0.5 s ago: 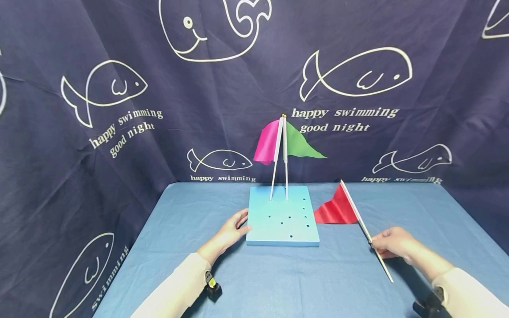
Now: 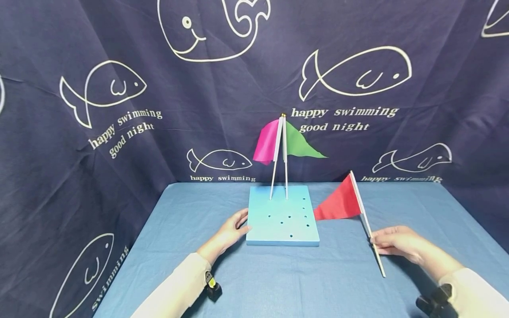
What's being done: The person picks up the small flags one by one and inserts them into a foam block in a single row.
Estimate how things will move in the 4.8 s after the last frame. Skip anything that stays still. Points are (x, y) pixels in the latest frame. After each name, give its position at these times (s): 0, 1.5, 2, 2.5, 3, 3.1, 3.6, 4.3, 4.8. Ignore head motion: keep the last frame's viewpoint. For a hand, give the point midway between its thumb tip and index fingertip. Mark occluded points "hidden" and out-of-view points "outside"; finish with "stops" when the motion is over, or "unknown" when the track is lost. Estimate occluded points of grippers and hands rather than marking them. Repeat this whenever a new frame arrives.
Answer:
red flag on a white stick: (354, 207) (353, 157) (349, 151) (350, 144) (336, 144) (334, 144) (327, 144) (326, 149) (323, 149)
right hand: (377, 242) (358, 194) (348, 183) (338, 177) (323, 176) (320, 176) (315, 176) (313, 181) (311, 181)

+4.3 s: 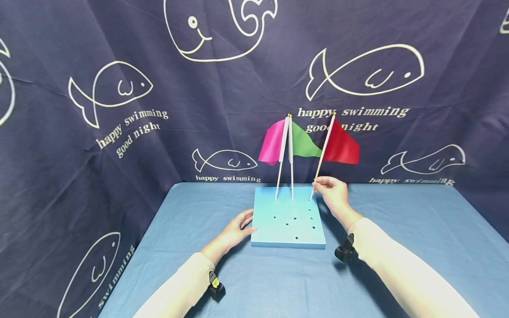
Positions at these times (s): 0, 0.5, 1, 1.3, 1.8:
right hand: (319, 182) (317, 183) (317, 183) (319, 183) (331, 185)

